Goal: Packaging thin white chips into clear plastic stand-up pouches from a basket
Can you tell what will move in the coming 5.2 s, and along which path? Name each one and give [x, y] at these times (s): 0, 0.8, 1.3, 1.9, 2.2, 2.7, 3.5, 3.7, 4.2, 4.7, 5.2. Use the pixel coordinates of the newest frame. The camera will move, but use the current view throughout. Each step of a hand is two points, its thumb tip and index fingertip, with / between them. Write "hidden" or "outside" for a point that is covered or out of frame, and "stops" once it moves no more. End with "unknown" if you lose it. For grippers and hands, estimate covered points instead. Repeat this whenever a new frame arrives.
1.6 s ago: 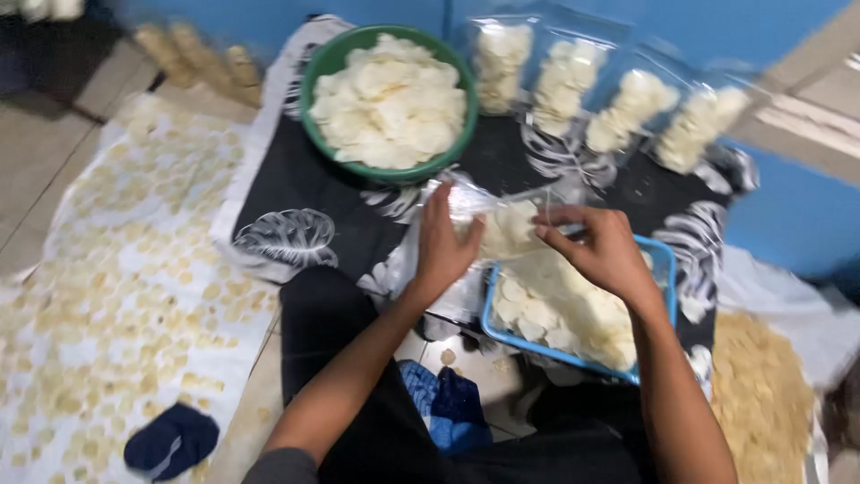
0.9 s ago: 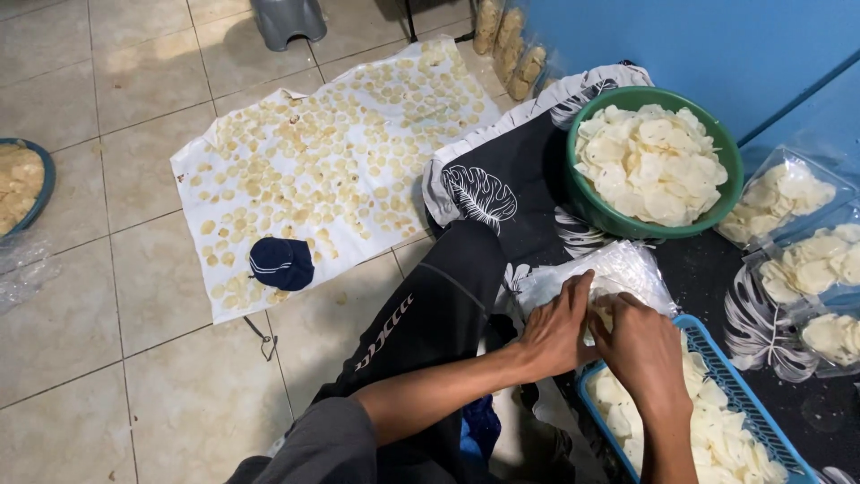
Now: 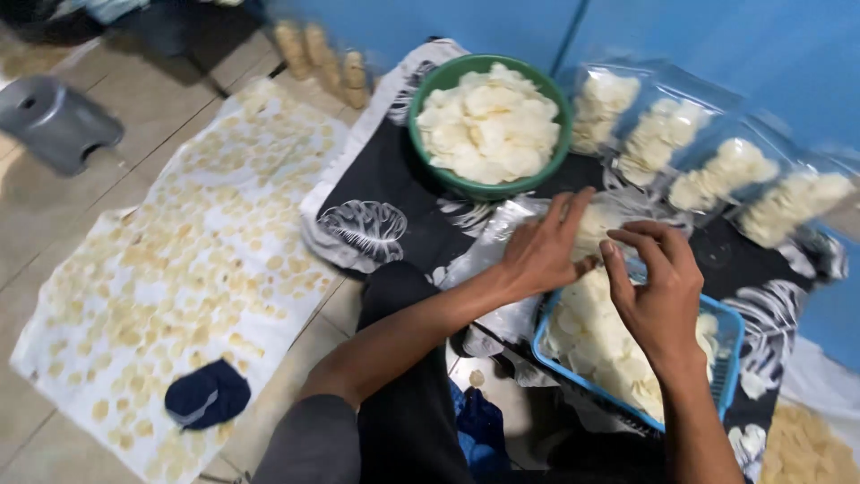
clear plastic pouch of chips: [593, 231] [588, 244] [585, 249] [589, 243] [565, 233] [573, 244] [579, 250] [580, 251] [577, 254] [583, 255] [584, 261]
thin white chip: hidden hidden hidden hidden hidden hidden hidden [609, 298] [656, 250] hidden hidden
left hand: [594, 255]/[587, 187] [574, 274]/[585, 215] [573, 270]/[581, 219] [573, 276]/[580, 212] [569, 266]/[549, 205] [571, 275]/[563, 210] [574, 277]/[572, 215] [576, 280]/[572, 215] [574, 284]/[570, 216] [571, 287]/[578, 223] [570, 288]/[584, 228]
right hand: [609, 246]/[614, 236] [594, 270]/[598, 269] [591, 272]/[599, 253] [605, 269]/[603, 252] [674, 280]/[679, 270] [630, 294]/[631, 287] [596, 319]/[596, 308] [602, 318]/[604, 314] [666, 254]/[671, 240] [615, 258]/[619, 264] [613, 262]/[607, 261]

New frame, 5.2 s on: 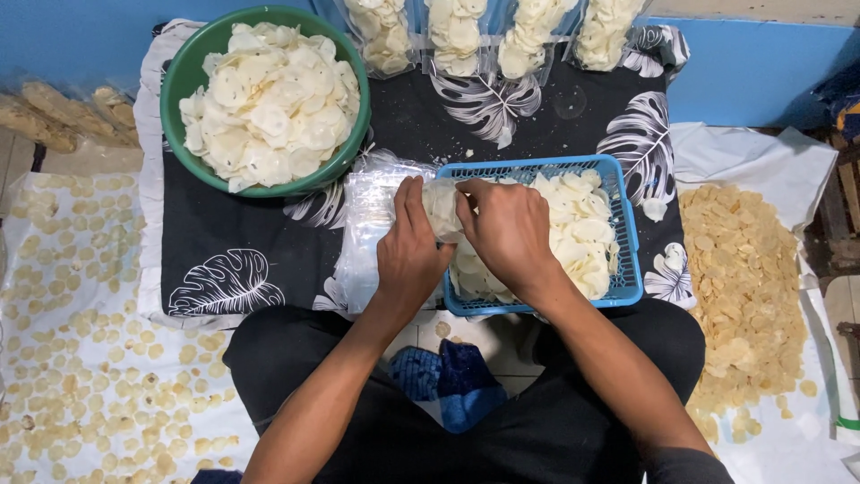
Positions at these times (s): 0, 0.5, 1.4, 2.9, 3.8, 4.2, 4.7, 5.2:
clear plastic pouch of chips: [441, 208] [414, 221] [378, 278] [437, 194] [440, 190] [449, 193] stops
left hand: [448, 236]/[420, 177] [431, 247]/[391, 190] [400, 288]/[332, 262] [450, 222]/[413, 167] [449, 225]/[414, 164] [459, 228]/[434, 166] stops
right hand: [462, 197]/[460, 197] [428, 237]/[415, 214] [400, 279]/[387, 273] [522, 203]/[522, 192] [479, 190]/[471, 184] [476, 180]/[473, 191] [473, 180]/[477, 189] [483, 201]/[467, 200]

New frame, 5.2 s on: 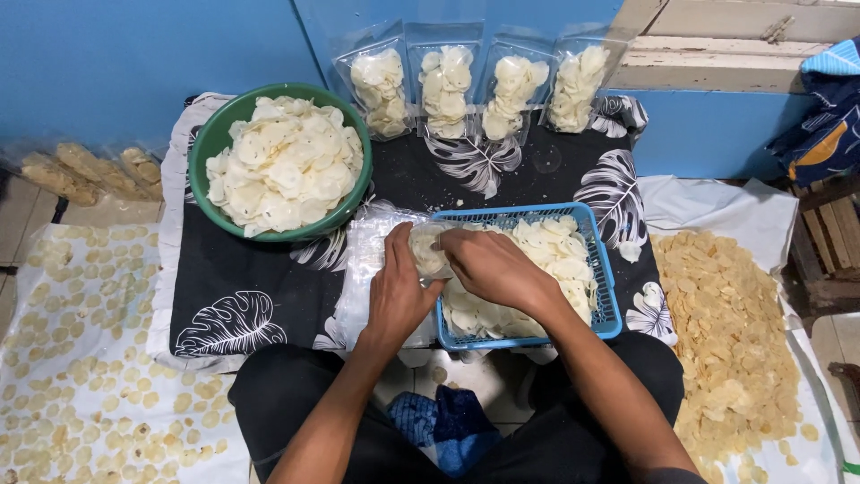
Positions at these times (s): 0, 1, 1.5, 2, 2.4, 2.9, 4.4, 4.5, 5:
clear plastic pouch of chips: [430, 250] [412, 253] [411, 246] [407, 247] [420, 245] [414, 228] [417, 240] stops
pair of thin white chips: hidden hidden hidden hidden hidden hidden [480, 204] [469, 212] [429, 243]
left hand: [440, 275]/[411, 224] [410, 294]/[393, 241] unknown
right hand: [458, 255]/[444, 254] [425, 255]/[424, 246] [425, 252]/[425, 244] [423, 251]/[426, 241] [439, 249]/[430, 239] [413, 262]/[410, 246] [476, 218]/[485, 191] [469, 222]/[479, 198] [436, 250]/[438, 240]

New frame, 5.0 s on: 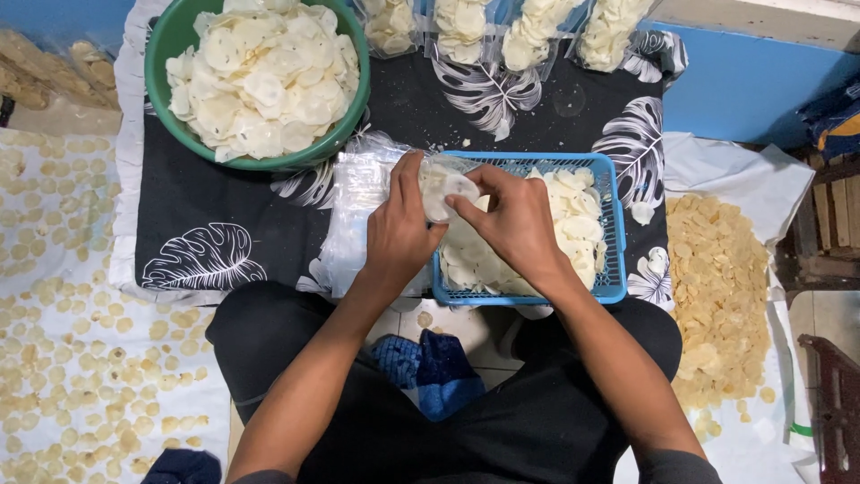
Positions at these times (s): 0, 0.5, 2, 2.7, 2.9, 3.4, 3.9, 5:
right hand: [459, 199]/[462, 188] [464, 204]/[454, 202] [456, 213]/[443, 213] [451, 229]/[434, 217] [462, 214]/[450, 202] [470, 195]/[447, 187] [519, 179]/[480, 164] [544, 185]/[545, 172]

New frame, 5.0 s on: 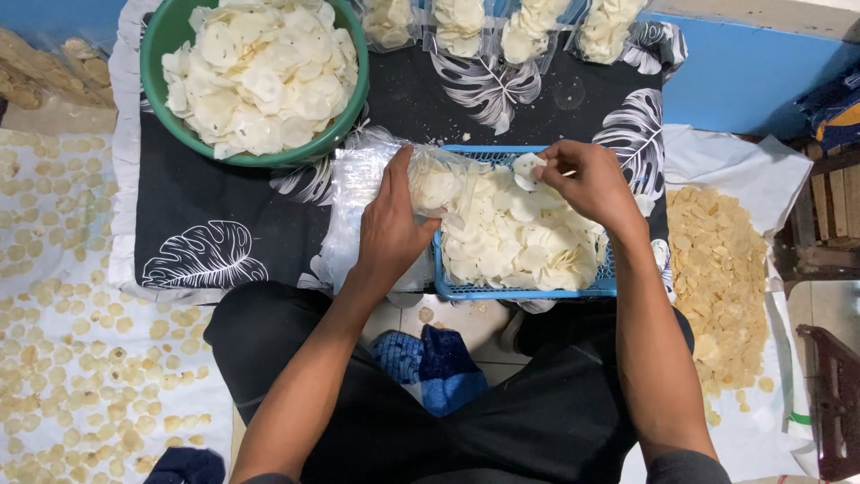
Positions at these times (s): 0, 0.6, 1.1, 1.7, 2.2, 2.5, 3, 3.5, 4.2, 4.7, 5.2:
speckled white chip: [528, 171] [469, 178] hidden hidden hidden hidden hidden hidden hidden hidden hidden
left hand: [437, 215]/[412, 146] [441, 216]/[420, 153] [438, 219]/[432, 159] [443, 215]/[418, 154] [446, 215]/[411, 151] [442, 217]/[412, 151] [440, 222]/[418, 162] [442, 221]/[421, 161] [443, 218]/[412, 159] stops
right hand: [540, 176]/[541, 164] [478, 178]/[477, 173] [477, 184]/[476, 189] [503, 185]/[469, 176] [455, 199]/[451, 187] [450, 205]/[444, 202] [455, 225]/[435, 205] [451, 226]/[443, 205] [525, 204]/[520, 189] [518, 187]/[512, 167] [508, 180]/[508, 177]

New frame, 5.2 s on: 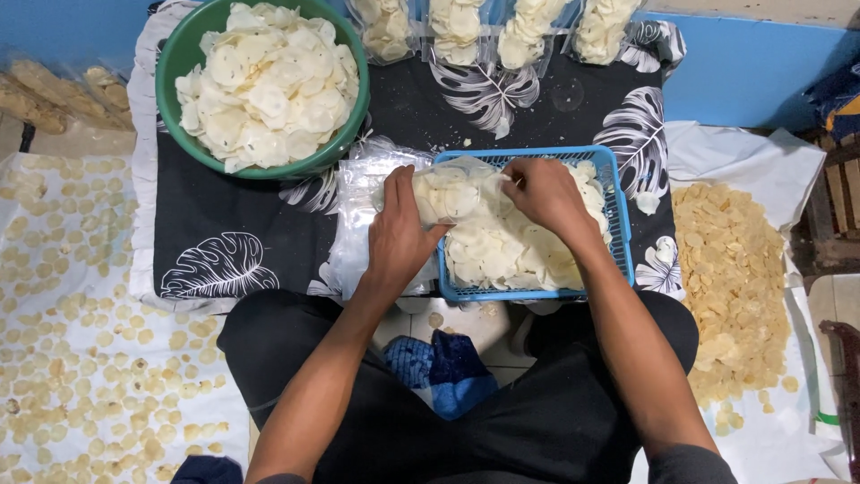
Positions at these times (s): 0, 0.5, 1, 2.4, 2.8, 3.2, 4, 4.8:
round white chip: [500, 184] [498, 182] [460, 194] [452, 196] [446, 200] [445, 195] hidden hidden
right hand: [509, 185]/[509, 182] [508, 180]/[507, 157] [477, 194]/[469, 175] [464, 190]/[455, 174] [463, 200]/[454, 181] [458, 197]/[462, 181] [463, 199]/[440, 184] [539, 185]/[532, 173]

